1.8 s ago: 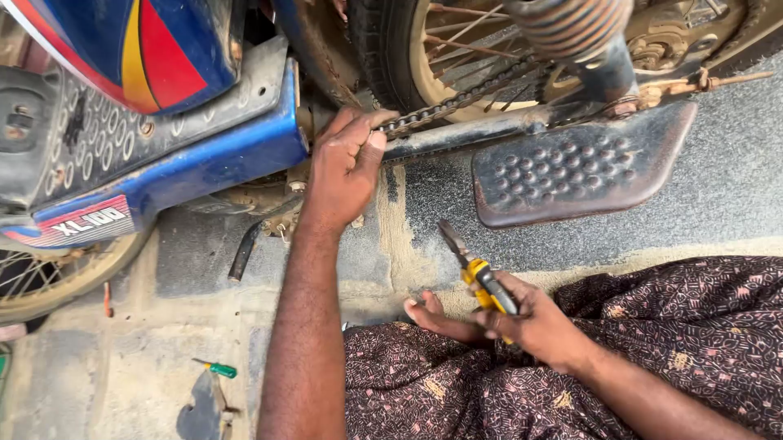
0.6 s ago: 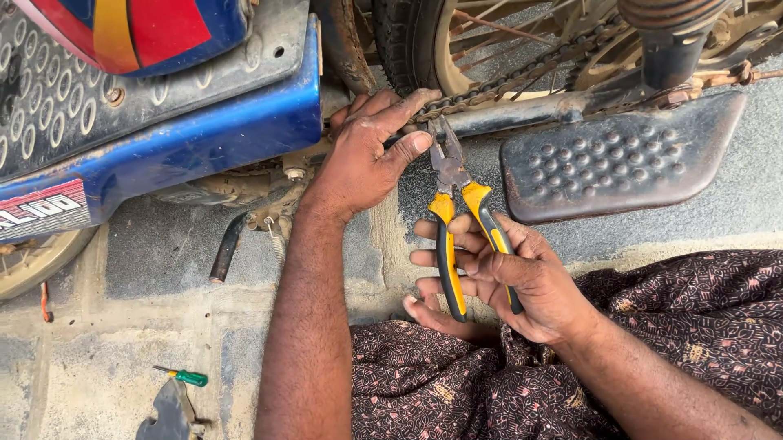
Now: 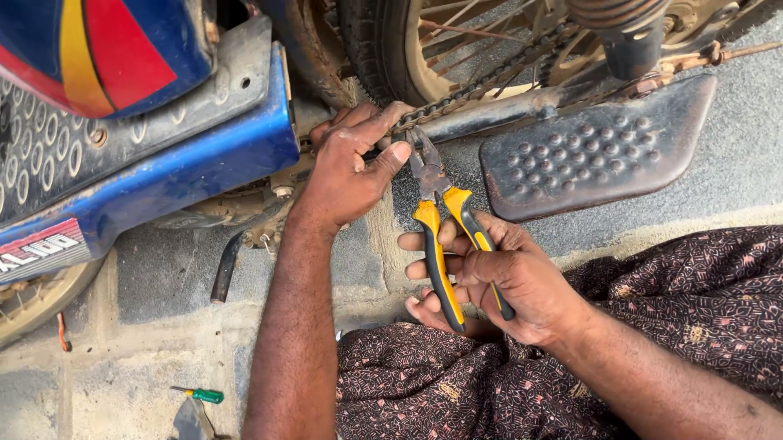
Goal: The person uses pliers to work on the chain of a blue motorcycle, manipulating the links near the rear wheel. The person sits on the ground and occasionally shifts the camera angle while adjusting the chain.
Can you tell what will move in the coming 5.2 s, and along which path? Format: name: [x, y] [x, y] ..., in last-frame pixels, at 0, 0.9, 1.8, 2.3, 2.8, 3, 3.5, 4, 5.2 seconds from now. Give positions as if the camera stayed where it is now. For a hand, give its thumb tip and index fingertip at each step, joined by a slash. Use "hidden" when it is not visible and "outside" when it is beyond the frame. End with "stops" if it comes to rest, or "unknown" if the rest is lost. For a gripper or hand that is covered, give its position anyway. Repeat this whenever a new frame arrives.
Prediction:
yellow and black pliers: [445, 218] [451, 215] [450, 213] [437, 196] [452, 228] [449, 221] [447, 224] [450, 220] [452, 236]
motorcycle drive chain: [469, 90] [472, 82] [474, 78] [480, 81] [475, 83] [481, 82] [485, 78] stops
left hand: [410, 154]/[408, 109] [407, 144]/[411, 104] [398, 118]/[412, 97] [400, 113]/[420, 99] [390, 111]/[415, 102] [390, 111]/[415, 106] [403, 107]/[412, 116] [406, 117]/[417, 116] [399, 122]/[416, 100]
right hand: [462, 268]/[437, 229] [468, 261]/[436, 216] [463, 263]/[454, 236] [438, 245]/[418, 199] [470, 285]/[439, 230] [463, 264]/[444, 230] [463, 265]/[438, 227] [457, 262]/[434, 224] [460, 279]/[435, 232]

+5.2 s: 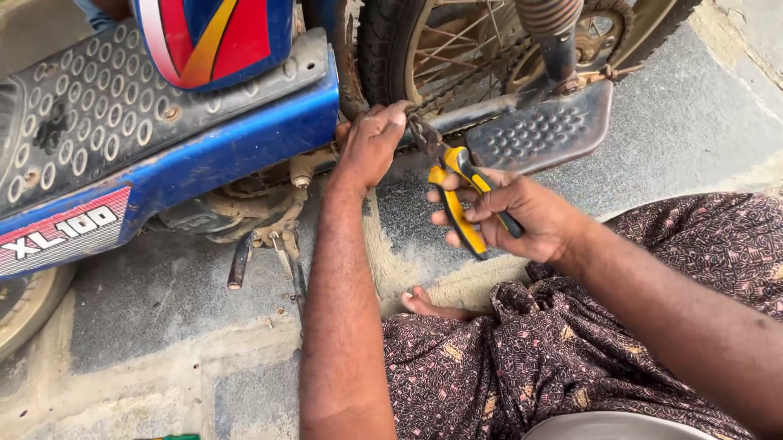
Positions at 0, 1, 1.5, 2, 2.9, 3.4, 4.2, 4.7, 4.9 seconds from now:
yellow and black pliers: [458, 178] [457, 177] [448, 174] [454, 166] [451, 158] [453, 164] [450, 182] [448, 177] [439, 175]
motorcycle drive chain: [462, 83] [471, 75] [473, 70] [485, 59] [493, 59] [498, 55] [476, 78] stops
left hand: [400, 114]/[407, 105] [412, 129]/[412, 97] [409, 120]/[412, 96] [412, 122]/[415, 95] [402, 142]/[412, 92] [400, 139]/[415, 95] [393, 144]/[412, 105] stops
right hand: [468, 211]/[443, 181] [476, 207]/[442, 177] [467, 197]/[442, 176] [467, 184]/[448, 170] [460, 182]/[440, 164] [453, 191]/[453, 183] [455, 202]/[440, 187] [461, 201]/[443, 185] [461, 200]/[428, 182]

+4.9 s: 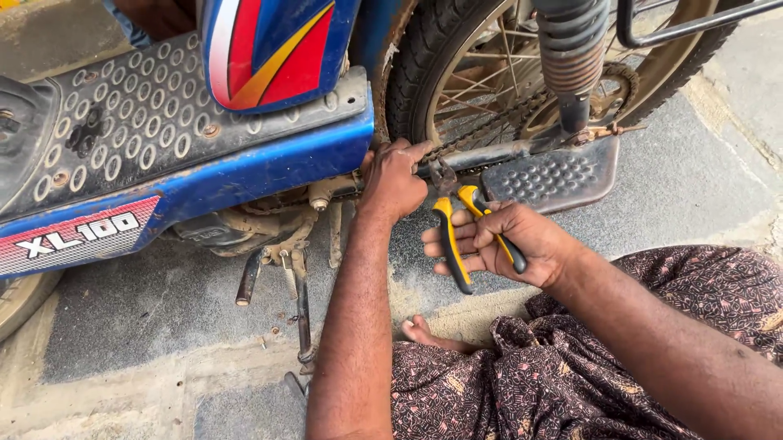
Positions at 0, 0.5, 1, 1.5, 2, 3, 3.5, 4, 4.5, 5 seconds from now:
yellow and black pliers: [459, 214] [462, 211] [465, 209] [469, 209] [467, 237] [490, 283] [486, 275] [497, 249] [519, 246] [548, 248]
motorcycle drive chain: [480, 127] [479, 127] [484, 127] [481, 129] [486, 127] [533, 109] [404, 278] stops
left hand: [410, 180]/[431, 147] [421, 175]/[431, 142] [416, 176]/[433, 143] [422, 178]/[435, 143] [414, 178]/[437, 145] [430, 193]/[443, 136] [455, 334]/[442, 300] [447, 292]/[435, 285] [483, 305]/[476, 303] [307, 423]/[305, 407]
right hand: [479, 239]/[447, 220] [478, 238]/[455, 215] [476, 240]/[452, 216] [486, 240]/[458, 221] [473, 265]/[466, 257] [485, 292]/[477, 283] [481, 276]/[478, 273] [487, 256]/[485, 250] [509, 248]/[510, 245] [544, 264]/[540, 254]

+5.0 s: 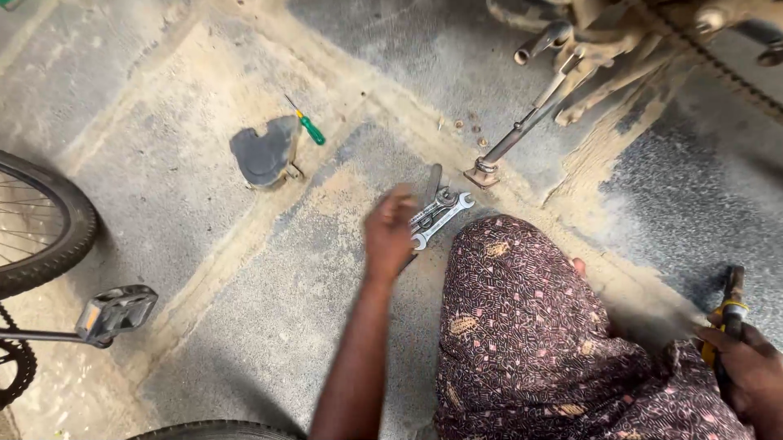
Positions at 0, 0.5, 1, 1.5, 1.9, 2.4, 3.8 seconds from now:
yellow and black pliers: [728, 320] [711, 317] [607, 298] [639, 303] [711, 255] [748, 237] outside
motorcycle drive chain: [716, 67] [716, 67] [716, 67] outside outside outside outside
left hand: [407, 205]/[413, 196] [392, 232]/[392, 220] [417, 211]/[425, 196] outside [742, 137]/outside [772, 151]/outside outside
right hand: [703, 327]/[708, 318] [689, 325]/[694, 312] [592, 329]/[600, 309] [640, 339]/[630, 309] [685, 299]/[690, 261] [741, 282]/[730, 240] outside

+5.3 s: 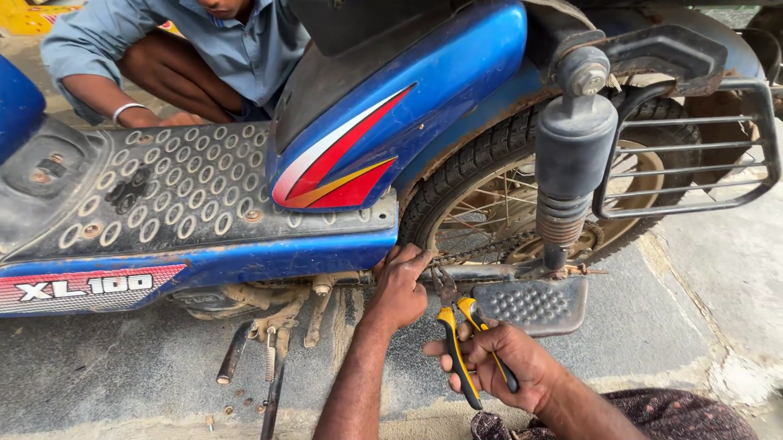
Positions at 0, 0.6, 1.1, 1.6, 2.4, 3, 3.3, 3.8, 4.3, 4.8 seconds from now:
yellow and black pliers: [460, 321] [458, 320] [456, 317] [459, 313] [467, 325] [470, 321] [471, 321] [472, 324] stops
left hand: [410, 288]/[431, 254] [414, 289]/[429, 249] [409, 291]/[428, 249] [411, 286]/[428, 244] [427, 278]/[431, 253] [424, 278]/[431, 252] [425, 279]/[432, 253] [433, 276]/[437, 254] stops
right hand: [468, 356]/[462, 335] [469, 356]/[459, 332] [464, 348]/[447, 331] [472, 340]/[455, 320] [489, 342]/[463, 326] [481, 345]/[465, 326] [487, 346]/[469, 331] [484, 356]/[463, 333] [485, 356]/[464, 335] [490, 354]/[470, 334]

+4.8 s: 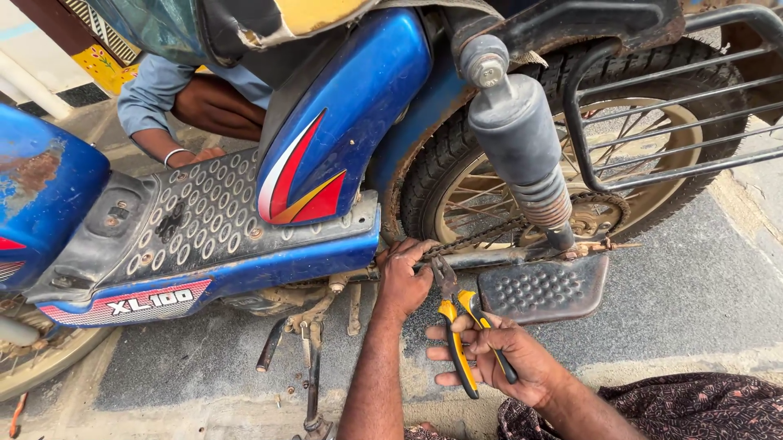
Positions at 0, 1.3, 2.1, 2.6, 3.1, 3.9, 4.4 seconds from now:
yellow and black pliers: [460, 315] [448, 309] [453, 302] [442, 309] [439, 299] [445, 289] [453, 286]
motorcycle drive chain: [475, 237] [481, 229] [478, 226] [474, 226] [479, 223] [477, 219] [477, 215]
left hand: [429, 267]/[436, 246] [427, 261]/[439, 236] [426, 260]/[439, 231] [430, 257]/[438, 233] [432, 254]/[441, 229] [447, 254]/[439, 228] [434, 255]/[439, 223]
right hand: [473, 346]/[454, 326] [456, 334]/[447, 317] [456, 334]/[447, 315] [453, 337]/[440, 320] [449, 316]/[435, 304] [452, 320]/[439, 299] [464, 319]/[452, 293]

